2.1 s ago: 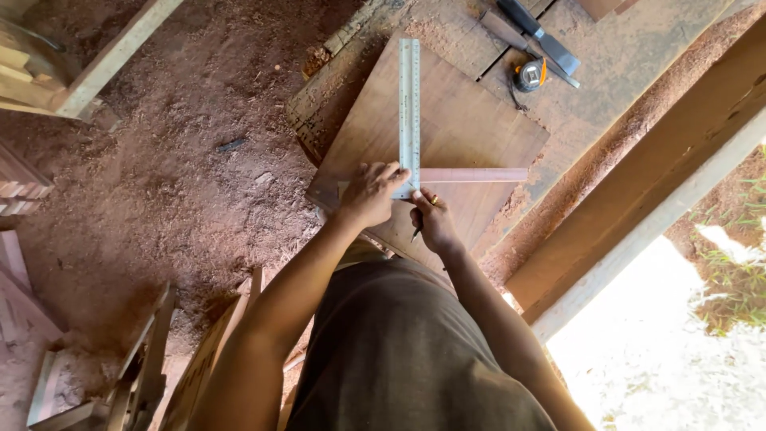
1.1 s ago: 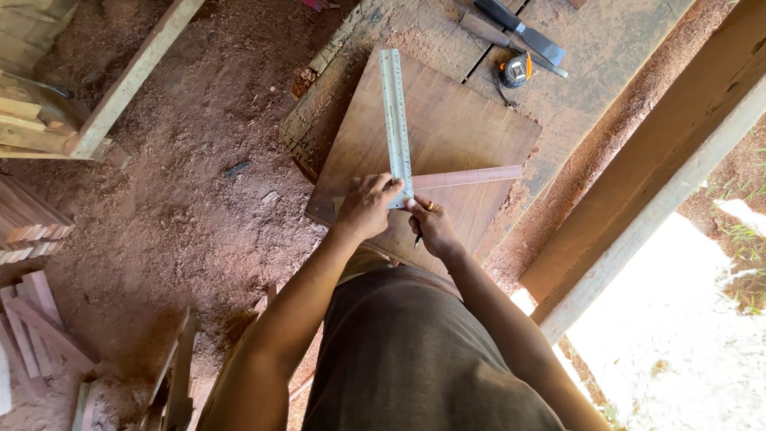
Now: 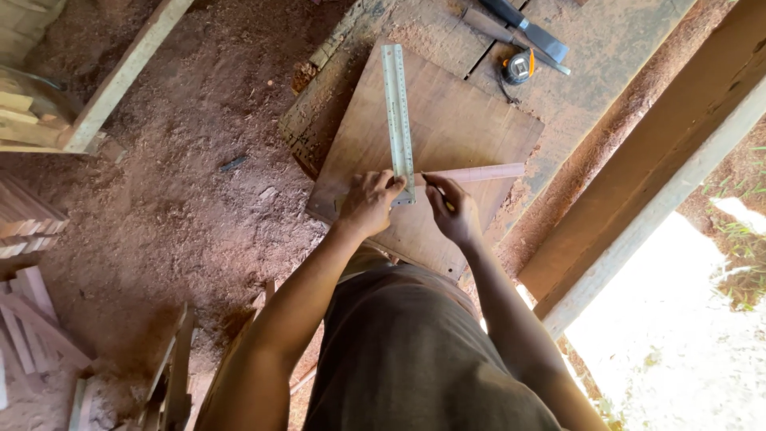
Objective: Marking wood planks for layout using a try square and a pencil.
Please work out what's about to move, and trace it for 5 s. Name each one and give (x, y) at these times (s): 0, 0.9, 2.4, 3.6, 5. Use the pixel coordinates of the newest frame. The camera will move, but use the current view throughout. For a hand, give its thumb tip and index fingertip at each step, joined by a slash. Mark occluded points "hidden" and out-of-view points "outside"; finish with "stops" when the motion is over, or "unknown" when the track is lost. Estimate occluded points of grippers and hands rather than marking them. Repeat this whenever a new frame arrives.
metal try square: (401, 138) (444, 150) (390, 140) stops
black pencil: (438, 192) hidden (441, 202) (471, 206) (431, 198)
left hand: (389, 207)/(402, 182) (382, 227)/(368, 171) (381, 206)/(392, 185) stops
right hand: (431, 187)/(425, 177) (450, 207)/(447, 211) (424, 200)/(419, 198) (492, 168)/(469, 162) (424, 195)/(418, 186)

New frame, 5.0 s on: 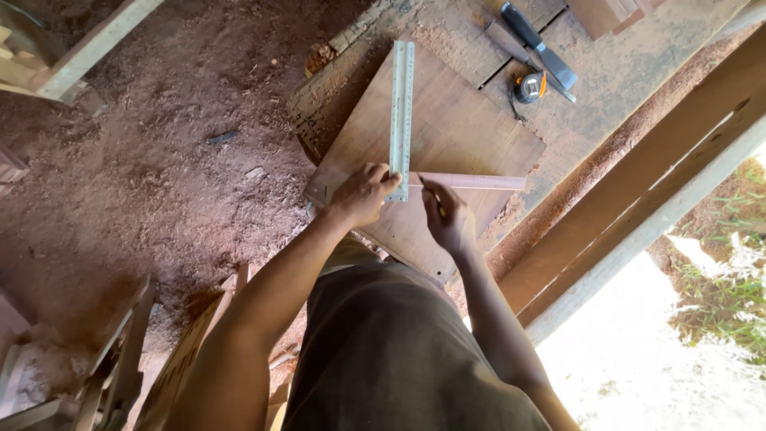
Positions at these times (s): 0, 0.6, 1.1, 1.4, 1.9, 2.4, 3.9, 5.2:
metal try square: (401, 136) (401, 133) (403, 132) (461, 157) (403, 181) (287, 184) (338, 152) (377, 152)
short reddish wood plank: (448, 181) (448, 181) (448, 181) (448, 181) (448, 181) (466, 163) (409, 189) (394, 178)
black pencil: (432, 195) (424, 199) (412, 227) hidden hidden hidden hidden hidden
left hand: (378, 199)/(394, 180) (379, 198)/(395, 178) (381, 196)/(397, 176) (356, 210)/(349, 167) (403, 256)/(403, 224) (341, 226)/(327, 226) (325, 201)/(320, 192) (396, 234)/(384, 221)
right hand: (426, 191)/(422, 182) (416, 199)/(415, 188) (399, 197)/(395, 197) (477, 210)/(471, 206) (414, 241)/(410, 238) (502, 187)/(517, 178) (487, 224)/(488, 211) (433, 235)/(431, 215)

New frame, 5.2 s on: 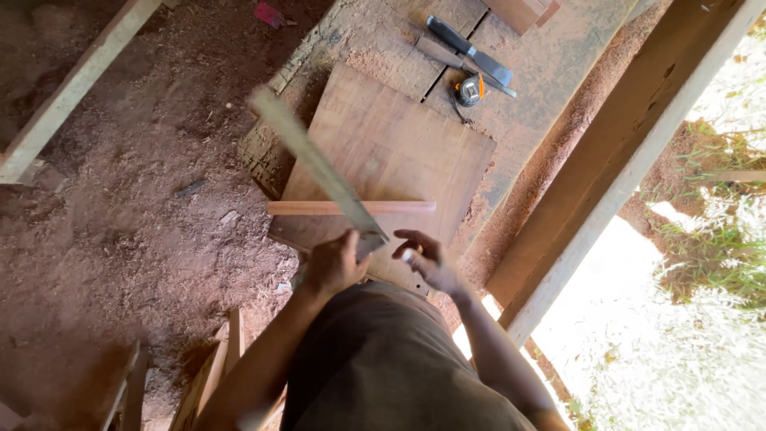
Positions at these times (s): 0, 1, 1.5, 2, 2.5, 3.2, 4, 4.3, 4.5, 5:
metal try square: (333, 183) (443, 189) (421, 246) (417, 255) (414, 252) (419, 236) stops
short reddish wood plank: (351, 208) (351, 208) (351, 216) (355, 217) (360, 214) (373, 201) (376, 194) (376, 194) (375, 195) (374, 200)
left hand: (369, 257)/(354, 246) (393, 242)/(411, 216) (386, 223)/(386, 188) (384, 224)/(392, 196) (384, 224)/(398, 192) (400, 209)/(404, 197) (406, 201)/(403, 194) (406, 200)/(403, 195) (405, 202)/(403, 196) (401, 206)/(401, 199)
right hand: (401, 252)/(396, 233) (453, 256)/(451, 242) (426, 231)/(418, 220) (419, 240)/(420, 234) (420, 243)/(419, 237) (421, 231)/(423, 223) stops

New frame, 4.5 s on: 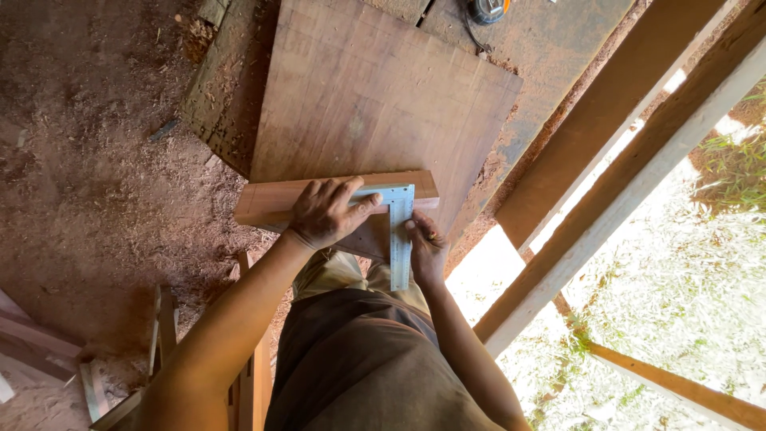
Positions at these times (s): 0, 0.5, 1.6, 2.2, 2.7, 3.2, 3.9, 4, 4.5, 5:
black pencil: hidden hidden (426, 229) (426, 248) (432, 249) (451, 199) (447, 194) stops
left hand: (378, 201)/(375, 194) (375, 203)/(374, 195) (369, 208)/(375, 191) (366, 206)/(372, 188) (367, 203)/(372, 187) (371, 200)/(379, 187) (368, 194)/(380, 183) stops
right hand: (407, 222)/(412, 212) (406, 223)/(411, 213) (422, 228)/(417, 218) (418, 243)/(414, 240) (424, 246)/(420, 241) (428, 199)/(440, 184) (413, 201)/(430, 182) (414, 202)/(430, 183) (415, 203)/(433, 188) (415, 204)/(432, 189)

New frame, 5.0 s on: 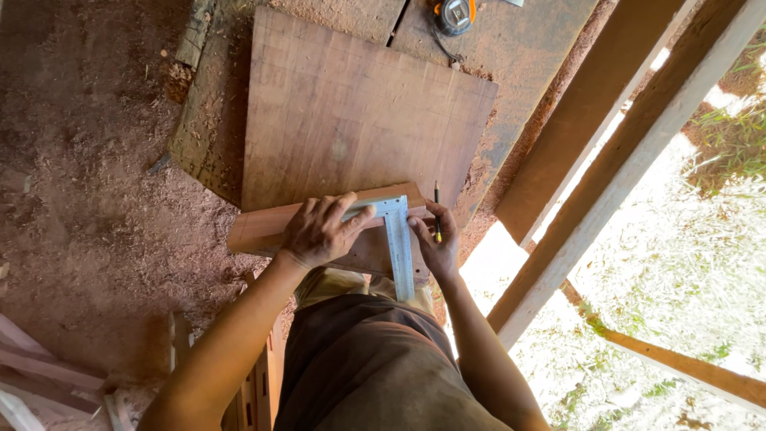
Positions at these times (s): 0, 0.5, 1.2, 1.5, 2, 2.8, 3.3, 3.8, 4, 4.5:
metal try square: (399, 241) (349, 245) (339, 273) (336, 292) (317, 330) (444, 207) (390, 242) stops
short reddish wood plank: (328, 218) (332, 216) (327, 227) (325, 235) (314, 278) (314, 278) (306, 274) (300, 260) (299, 253) (303, 263)
black pencil: (437, 212) (440, 215) (439, 216) (436, 215) (438, 277) (504, 218) (446, 231) (417, 238) (410, 246) (410, 255)
left hand: (365, 218)/(371, 203) (328, 232)/(303, 205) (329, 234)/(307, 205) (327, 234)/(306, 204) (301, 225)/(270, 207) (262, 274)/(252, 257) (291, 269)/(271, 243) (296, 271)/(262, 244) (294, 271)/(261, 243) (291, 271)/(254, 247)
right hand: (408, 221)/(423, 205) (424, 216)/(428, 205) (423, 215)/(426, 208) (420, 211)/(423, 203) (390, 298)/(411, 265) (459, 220)/(478, 205) (418, 239)/(420, 223) (396, 256)/(389, 246) (389, 257)/(384, 244) (391, 265)/(381, 259)

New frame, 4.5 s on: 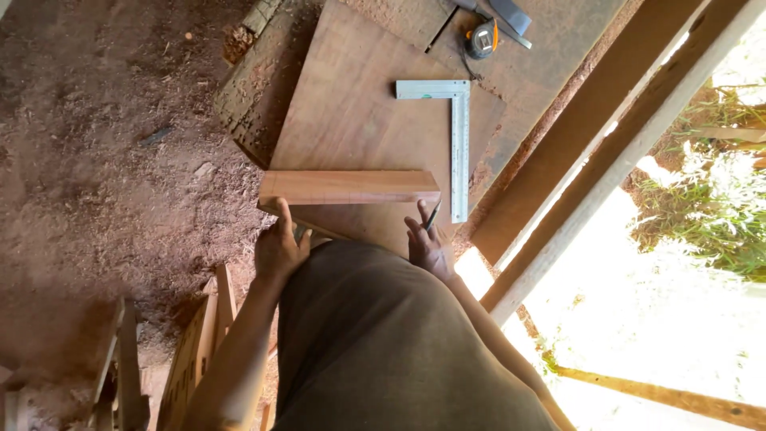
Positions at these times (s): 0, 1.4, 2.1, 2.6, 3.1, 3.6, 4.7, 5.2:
short reddish wood plank: (349, 188) (362, 203) (363, 200) (356, 199) (354, 194) (351, 189) (346, 192) (353, 193)
black pencil: (431, 218) (453, 224) (451, 212) (448, 208) (453, 197) (445, 197) (445, 198) (453, 211)
left hand: (305, 235)/(278, 200) (313, 244)/(295, 210) (312, 239)/(298, 202) (311, 230)/(293, 195) (314, 234)/(292, 196) (314, 233)/(290, 196) (316, 239)/(296, 203) (312, 226)/(297, 186)
right hand: (411, 228)/(404, 218) (427, 237)/(426, 228) (427, 231)/(426, 220) (426, 226)/(423, 216) (432, 218)/(428, 206) (427, 223)/(423, 210) stops

